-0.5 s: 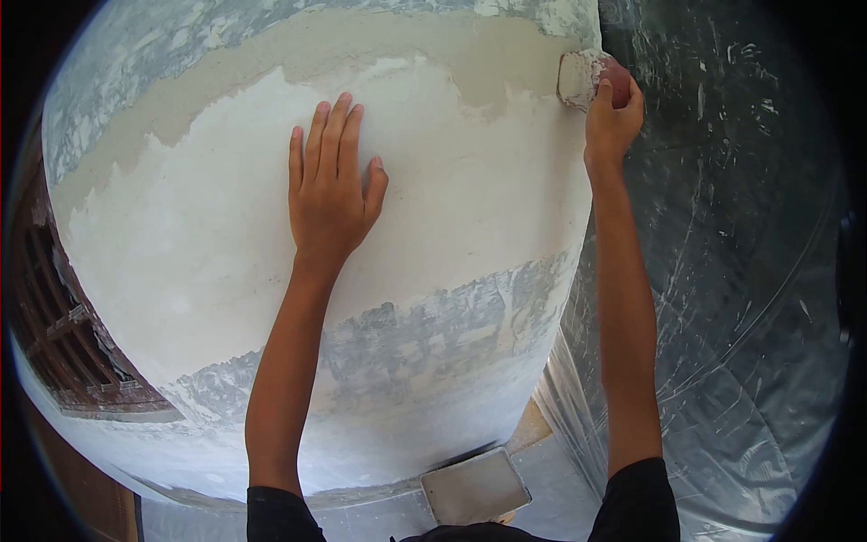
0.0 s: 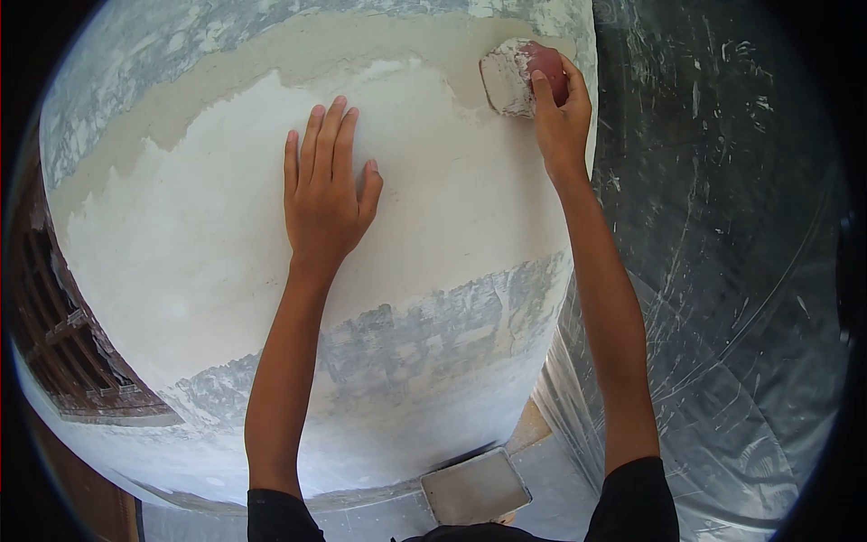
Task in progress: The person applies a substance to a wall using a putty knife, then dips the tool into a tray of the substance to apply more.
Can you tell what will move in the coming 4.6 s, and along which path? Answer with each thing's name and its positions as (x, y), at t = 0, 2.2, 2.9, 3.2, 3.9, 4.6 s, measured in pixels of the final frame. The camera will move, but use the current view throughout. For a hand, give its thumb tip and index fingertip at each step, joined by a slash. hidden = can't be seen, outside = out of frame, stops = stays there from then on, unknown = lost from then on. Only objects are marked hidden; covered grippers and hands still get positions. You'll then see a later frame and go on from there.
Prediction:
red plaster-covered putty knife: (522, 77) (535, 85) (548, 80) (559, 83) (507, 68) (515, 85)
right hand: (533, 75)/(548, 57) (550, 80)/(559, 66) (561, 79)/(572, 64) (566, 82)/(581, 67) (523, 68)/(543, 45) (531, 83)/(546, 62)

